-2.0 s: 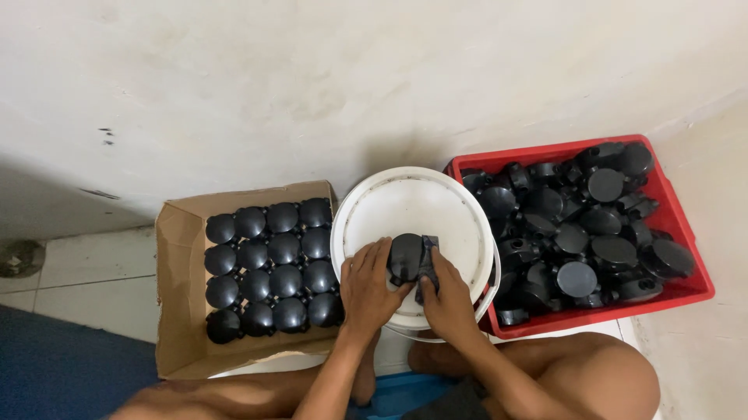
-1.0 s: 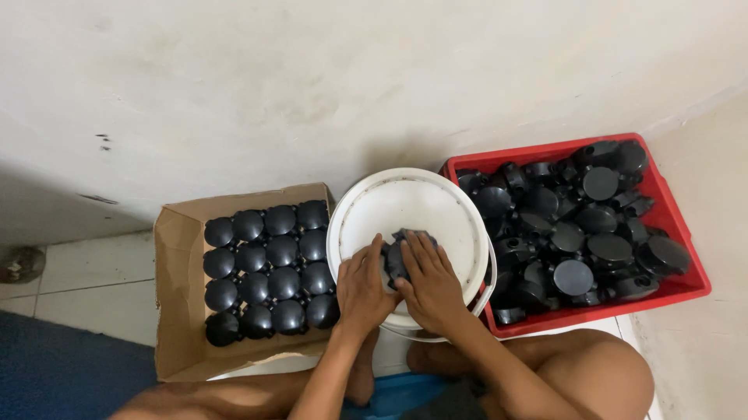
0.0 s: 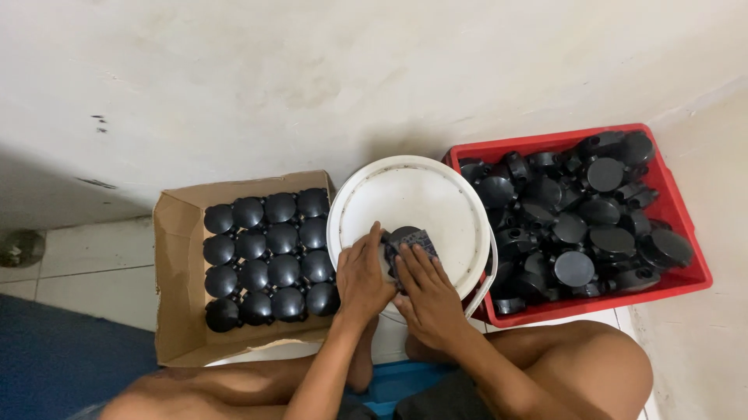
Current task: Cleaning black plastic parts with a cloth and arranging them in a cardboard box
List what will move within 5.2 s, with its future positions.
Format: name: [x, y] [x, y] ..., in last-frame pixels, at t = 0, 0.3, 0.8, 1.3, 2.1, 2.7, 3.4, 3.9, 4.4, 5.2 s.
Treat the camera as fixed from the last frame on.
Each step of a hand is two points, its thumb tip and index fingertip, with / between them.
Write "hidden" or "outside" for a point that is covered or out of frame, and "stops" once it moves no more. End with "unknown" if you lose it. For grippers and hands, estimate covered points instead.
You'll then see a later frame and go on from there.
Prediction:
dark blue-grey cloth: [416, 246] [407, 230] [419, 235] [424, 243] [416, 239] [413, 247] [425, 253] [440, 269] [417, 266] [422, 265]
left hand: [391, 275]/[376, 223] [391, 272]/[377, 224] [403, 275]/[376, 221] [399, 275]/[376, 222] [399, 276]/[376, 223] [391, 273]/[375, 222] [403, 275]/[395, 227] [411, 271]/[389, 230] [403, 267]/[384, 228] [400, 275]/[388, 236]
right hand: [393, 298]/[395, 258] [383, 271]/[388, 231] [403, 274]/[408, 235] [403, 287]/[407, 248] [399, 284]/[399, 247] [392, 299]/[392, 259] [406, 297]/[408, 259] [451, 256]/[452, 236] [427, 262]/[432, 238] [430, 244]/[433, 235]

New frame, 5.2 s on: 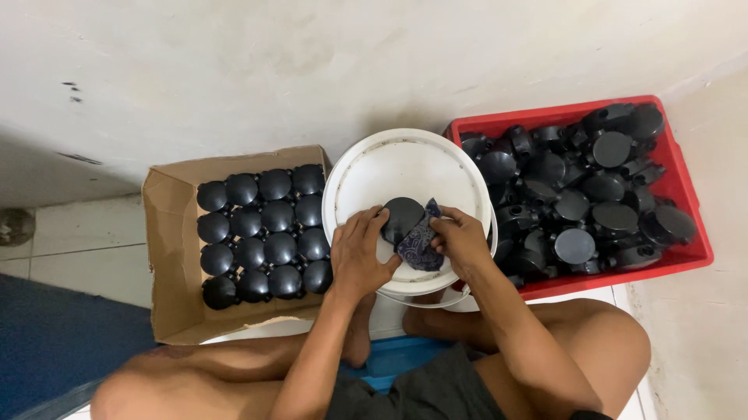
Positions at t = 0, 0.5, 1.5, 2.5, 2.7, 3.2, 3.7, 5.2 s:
dark blue-grey cloth: [422, 243] [428, 231] [418, 221] [421, 225] [416, 211] [429, 232] [425, 243] [414, 212]
left hand: [399, 253]/[387, 213] [409, 254]/[386, 215] [409, 243]/[388, 206] [410, 246]/[386, 207] [410, 244]/[385, 206] [412, 243]/[383, 206] [408, 238]/[377, 203] [396, 245]/[387, 217]
right hand: [430, 222]/[433, 212] [437, 216]/[443, 206] [414, 237]/[427, 216] [425, 245]/[428, 224] [420, 225]/[423, 202] [427, 235]/[423, 231] [426, 239]/[434, 211] [388, 267]/[382, 222]

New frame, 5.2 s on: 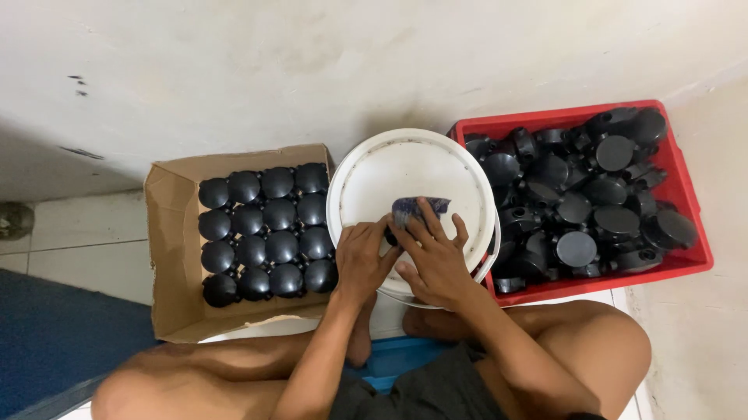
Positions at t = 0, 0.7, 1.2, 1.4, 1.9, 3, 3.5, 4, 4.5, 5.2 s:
round black plastic part: [397, 224] [394, 227] [401, 216] [403, 217] [401, 220] [418, 220] [420, 219] [404, 227] [409, 223] [401, 217]
dark blue-grey cloth: [420, 210] [411, 215] [427, 209] [432, 200] [426, 216] [455, 230] [466, 215] [420, 219] [435, 203] [428, 200]
left hand: [400, 243]/[391, 215] [393, 245]/[389, 233] [398, 242]/[387, 214] [402, 238]/[387, 215] [405, 241]/[386, 209] [414, 229]/[420, 206] [414, 232]/[411, 206] [405, 232]/[403, 206] [410, 232]/[404, 206] [407, 229]/[392, 201]
right hand: [393, 264]/[387, 220] [382, 272]/[378, 232] [393, 256]/[405, 215] [417, 231]/[432, 194] [418, 232]/[427, 200] [432, 244]/[438, 203] [452, 217]/[472, 192] [396, 259]/[388, 228] [429, 236]/[432, 201] [418, 232]/[425, 198]

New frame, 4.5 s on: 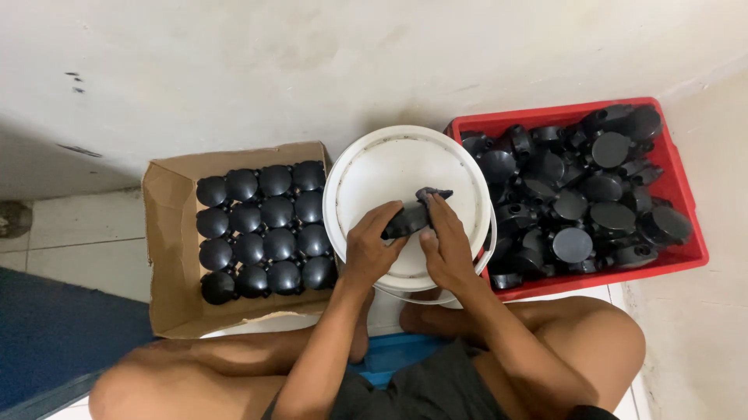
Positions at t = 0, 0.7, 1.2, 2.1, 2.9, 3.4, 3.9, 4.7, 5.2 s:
round black plastic part: [406, 219] [397, 213] [398, 210] [406, 207] [398, 219] [397, 218] [397, 219] [414, 228] [425, 234]
dark blue-grey cloth: [431, 199] [424, 197] [409, 227] [454, 204] [414, 200] [409, 198] [419, 199] [415, 213] [425, 209]
left hand: [406, 229]/[400, 203] [403, 225]/[389, 198] [399, 222]/[379, 201] [411, 241]/[388, 180] [402, 235]/[395, 201] [402, 229]/[397, 201] [395, 234]/[396, 197] [403, 225]/[398, 205] [429, 260]/[412, 207]
right hand: [425, 232]/[428, 197] [415, 229]/[421, 194] [395, 234]/[399, 210] [454, 213]/[454, 204] [388, 253]/[390, 204] [390, 241]/[395, 197] [399, 238]/[409, 196] [398, 260]/[397, 221] [431, 207]/[424, 204]

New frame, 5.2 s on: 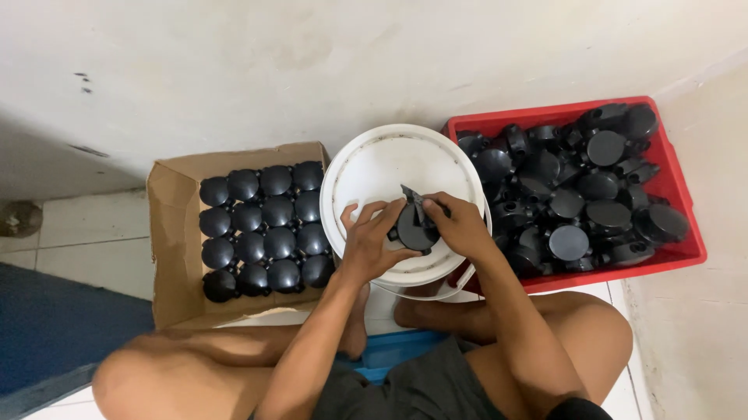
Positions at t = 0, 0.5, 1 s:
round black plastic part: [417, 229] [406, 213] [393, 203]
dark blue-grey cloth: [418, 205] [430, 214] [434, 206]
left hand: [421, 254]/[404, 202] [414, 239]/[385, 190] [403, 228]/[369, 186]
right hand: [423, 203]/[417, 200] [440, 194]/[422, 202] [427, 224]/[448, 185]

